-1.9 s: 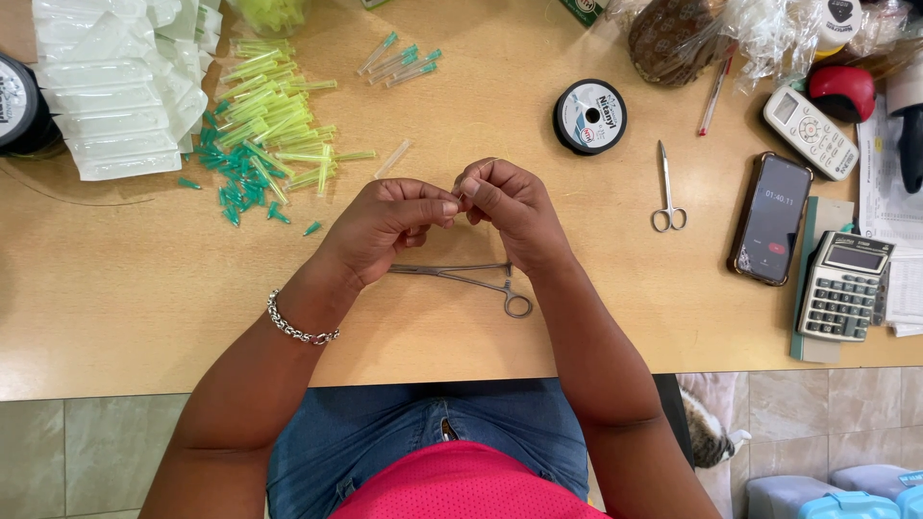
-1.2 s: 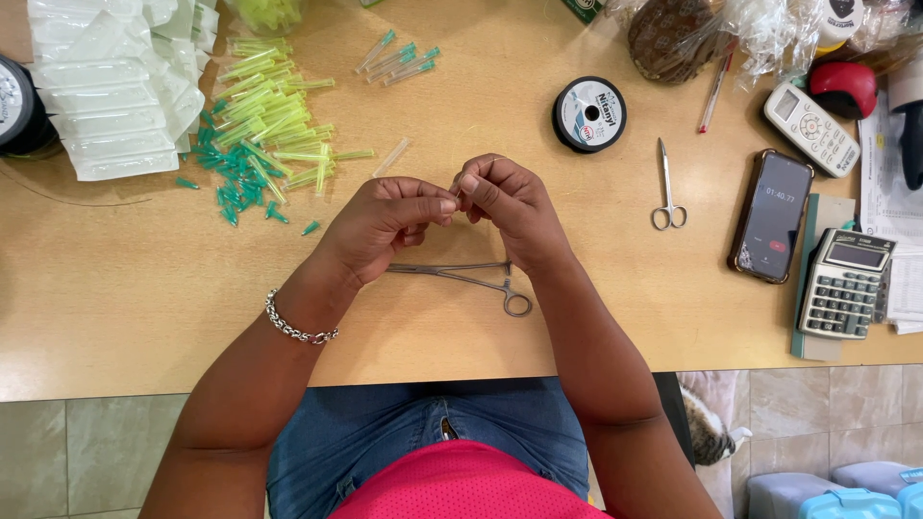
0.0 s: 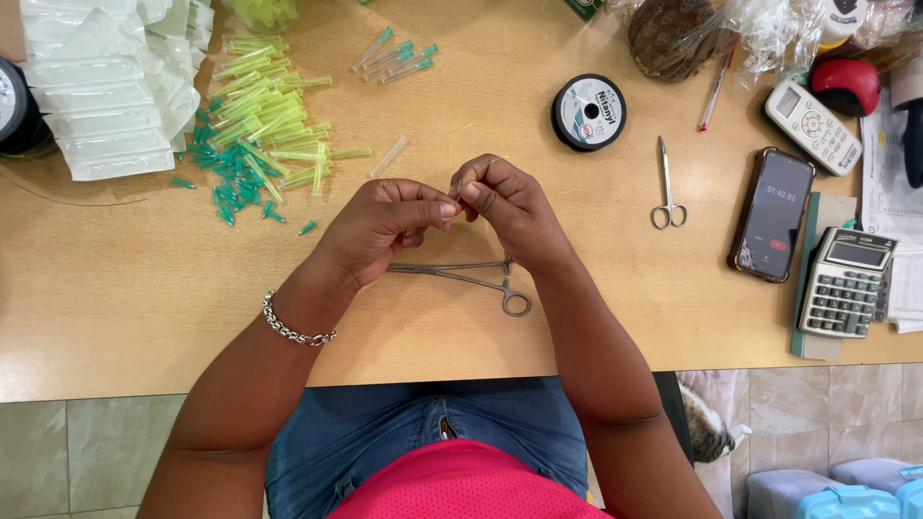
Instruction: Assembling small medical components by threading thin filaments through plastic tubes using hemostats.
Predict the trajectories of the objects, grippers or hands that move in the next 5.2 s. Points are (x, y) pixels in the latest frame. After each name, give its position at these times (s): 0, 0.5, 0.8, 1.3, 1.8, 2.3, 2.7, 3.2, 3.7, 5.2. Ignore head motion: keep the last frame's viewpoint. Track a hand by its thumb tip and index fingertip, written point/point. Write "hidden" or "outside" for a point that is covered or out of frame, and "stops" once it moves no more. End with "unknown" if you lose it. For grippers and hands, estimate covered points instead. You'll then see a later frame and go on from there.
long steel hemostat: (457, 272) (457, 272) (457, 272) (457, 272) (457, 272) (453, 272) (461, 274) (499, 274) (477, 239) (586, 133)
thin needle with yellow filament: (457, 200) (457, 199) (457, 198) (461, 206) (444, 187) (429, 161) (425, 162) (426, 164) (465, 200) (470, 222)
left hand: (454, 211)/(458, 206) (451, 210)/(455, 204) (450, 206)/(454, 203) (455, 213)/(458, 211) (443, 200)/(446, 199) (428, 178)/(429, 176) (424, 175)/(426, 173) (427, 177)/(428, 172) (461, 213)/(463, 205) (458, 231)/(466, 223)
right hand: (465, 185)/(464, 193) (466, 180)/(462, 190) (464, 181)/(456, 183) (464, 189)/(462, 197) (472, 255)/(471, 237) (511, 295)/(506, 267) (524, 312)/(515, 261) (517, 351)/(532, 307) (527, 348)/(459, 314) (476, 200)/(515, 181)

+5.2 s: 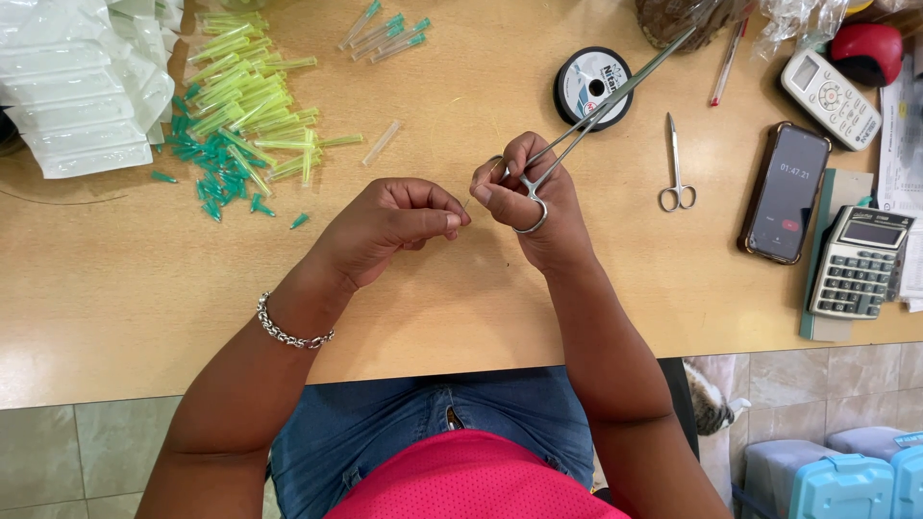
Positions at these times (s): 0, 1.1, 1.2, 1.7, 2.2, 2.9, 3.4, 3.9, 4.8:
long steel hemostat: (593, 115) (594, 121) (594, 121) (596, 126) (595, 129) (594, 131) (584, 128) (588, 132) (516, 272)
thin needle with yellow filament: (470, 213) (466, 215) (466, 214) (466, 210) (464, 210) (461, 204) (461, 203) (468, 219) (398, 131)
left hand: (458, 224)/(466, 215) (458, 224)/(465, 216) (459, 223)/(465, 216) (458, 224)/(464, 212) (456, 222)/(462, 211) (453, 216)/(461, 208) (453, 211)/(457, 203) (459, 230)/(464, 220) (406, 146)/(410, 137)
right hand: (476, 190)/(517, 168) (470, 201)/(512, 177) (471, 202)/(513, 177) (467, 202)/(511, 180) (467, 202)/(511, 177) (479, 191)/(518, 168) (470, 199)/(506, 176) (475, 193)/(516, 173) (546, 320)/(561, 264)

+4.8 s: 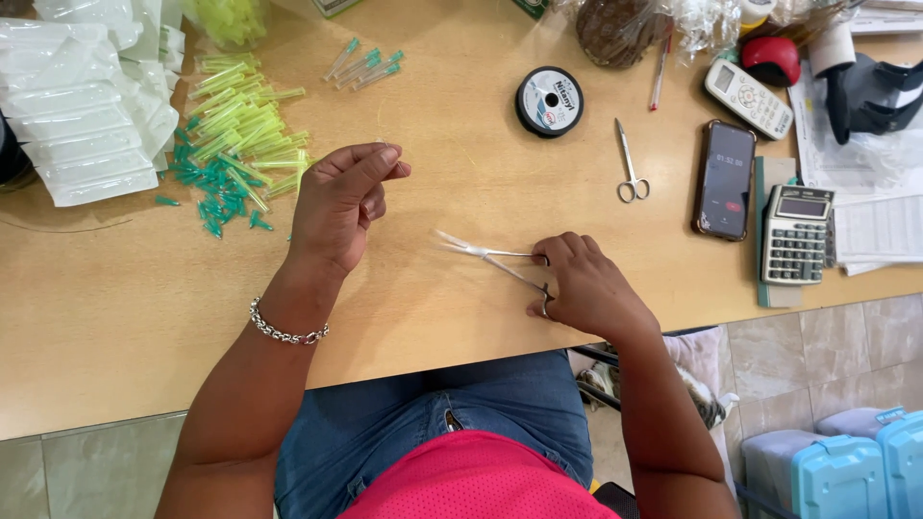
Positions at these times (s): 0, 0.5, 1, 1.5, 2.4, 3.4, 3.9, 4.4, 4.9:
small steel scissors: (627, 164) (627, 164) (627, 165) (443, 268) (429, 239) (615, 195) (616, 189) stops
thin needle with yellow filament: (385, 141) (405, 157) (420, 163) (411, 157) (427, 175) (419, 172) (419, 170) (435, 192) (440, 193)
left hand: (394, 153)/(396, 147) (411, 169)/(412, 164) (418, 169)/(419, 166) (408, 165)/(411, 163) (415, 174)/(418, 174) (416, 177)/(418, 175) (421, 183)/(424, 178) (438, 201)/(438, 195) (440, 203)/(442, 197)
right hand: (532, 306)/(539, 255) (587, 224)/(590, 201) (627, 189)/(635, 183) (410, 303)/(441, 277) (396, 270)/(426, 256) (610, 234)/(636, 218) (562, 168)/(566, 163) (435, 175)/(433, 177) (438, 176)/(441, 182)

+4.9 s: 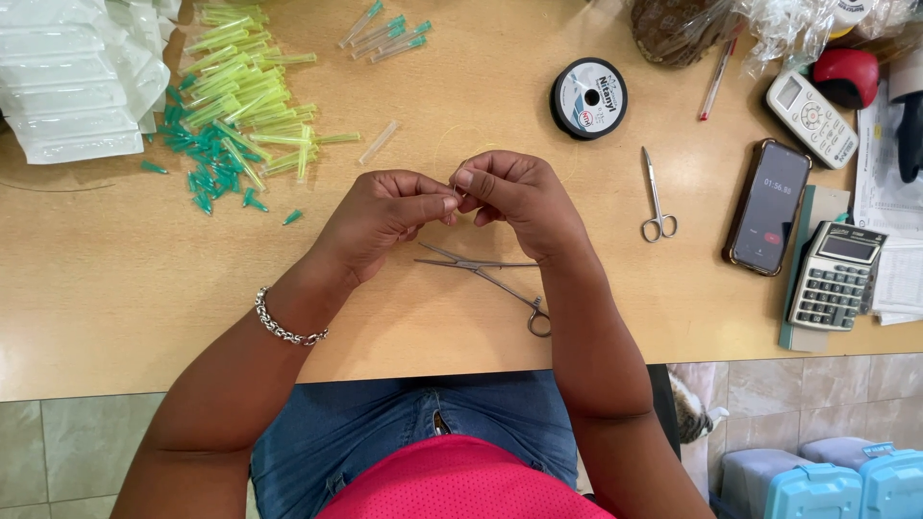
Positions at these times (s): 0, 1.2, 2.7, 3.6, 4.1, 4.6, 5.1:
long steel hemostat: (486, 271) (486, 271) (492, 278) (428, 190) (439, 184) stops
thin needle with yellow filament: (457, 195) (457, 195) (436, 170) (423, 150) (426, 159) (419, 158) (419, 152)
left hand: (455, 207)/(459, 199) (455, 205)/(458, 197) (432, 180)/(437, 171) (420, 159)/(422, 151) (416, 169)/(423, 163) (408, 167)/(418, 157) (408, 164)/(415, 154)
right hand: (457, 175)/(459, 181) (460, 177)/(464, 181) (551, 319)/(543, 265) (482, 275)/(424, 276) (540, 257)/(446, 277) (523, 261)/(453, 278) (497, 262)/(473, 282)

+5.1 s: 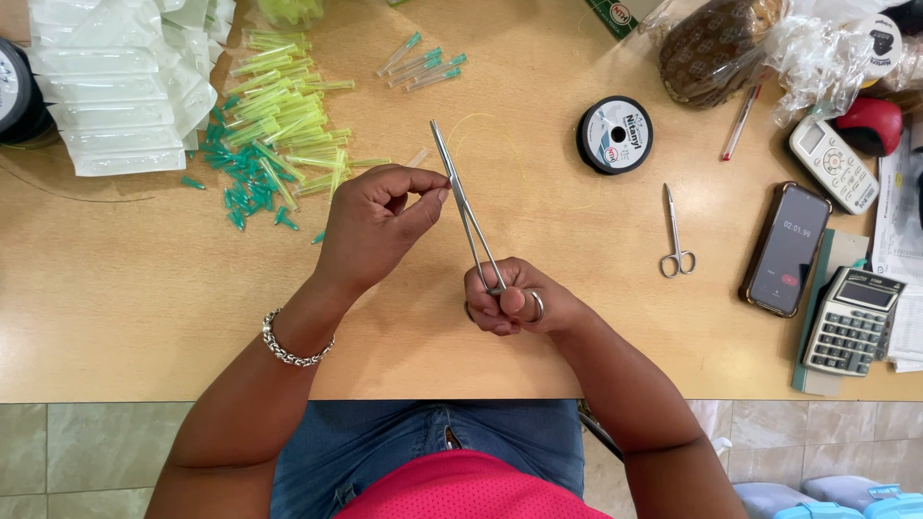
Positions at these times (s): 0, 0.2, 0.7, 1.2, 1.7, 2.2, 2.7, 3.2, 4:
thin needle with yellow filament: (450, 183) (451, 185) (437, 170) (446, 179) (455, 197) stops
right hand: (521, 296)/(492, 310) (517, 296)/(492, 311) (547, 301)/(464, 312) (563, 294)/(468, 314) (570, 291)/(469, 317) (553, 296)/(479, 317) (542, 301)/(480, 320) (524, 306)/(490, 319) (526, 305)/(491, 321)

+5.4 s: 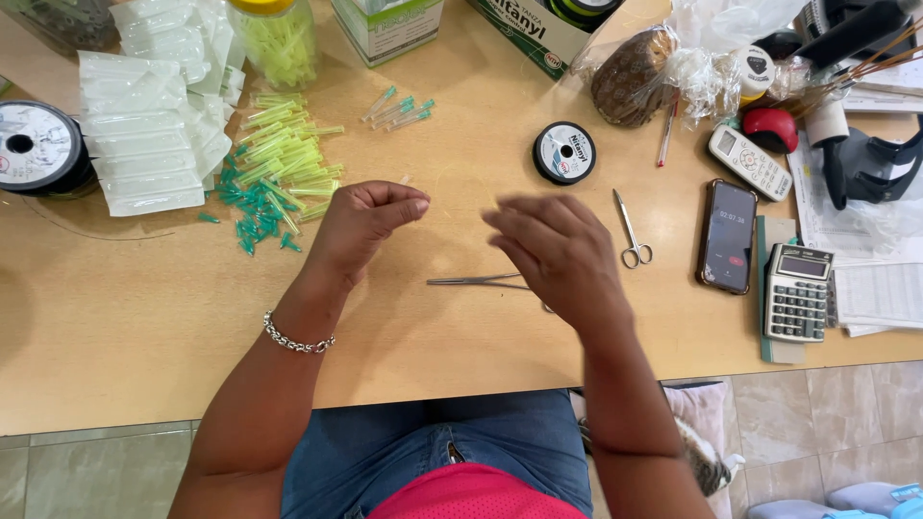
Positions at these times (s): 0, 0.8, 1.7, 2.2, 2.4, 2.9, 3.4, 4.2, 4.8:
thin needle with yellow filament: (428, 200) (455, 225) (434, 216) (433, 214) (464, 223) (464, 223) (446, 209) (449, 209) (439, 202)
left hand: (430, 207)/(428, 196) (452, 238)/(455, 226) (428, 206)/(434, 178) (427, 205)/(432, 175) (447, 242)/(458, 220) (450, 238)/(462, 223) (439, 212)/(449, 202) (442, 212)/(445, 206) (435, 204)/(434, 191)
right hand: (487, 238)/(483, 218) (461, 204)/(458, 204) (448, 222)/(445, 227) (450, 221)/(443, 225) (467, 205)/(458, 209) (471, 202)/(464, 205) (451, 215)/(452, 217) (462, 206)/(459, 208) (449, 214)/(441, 204)

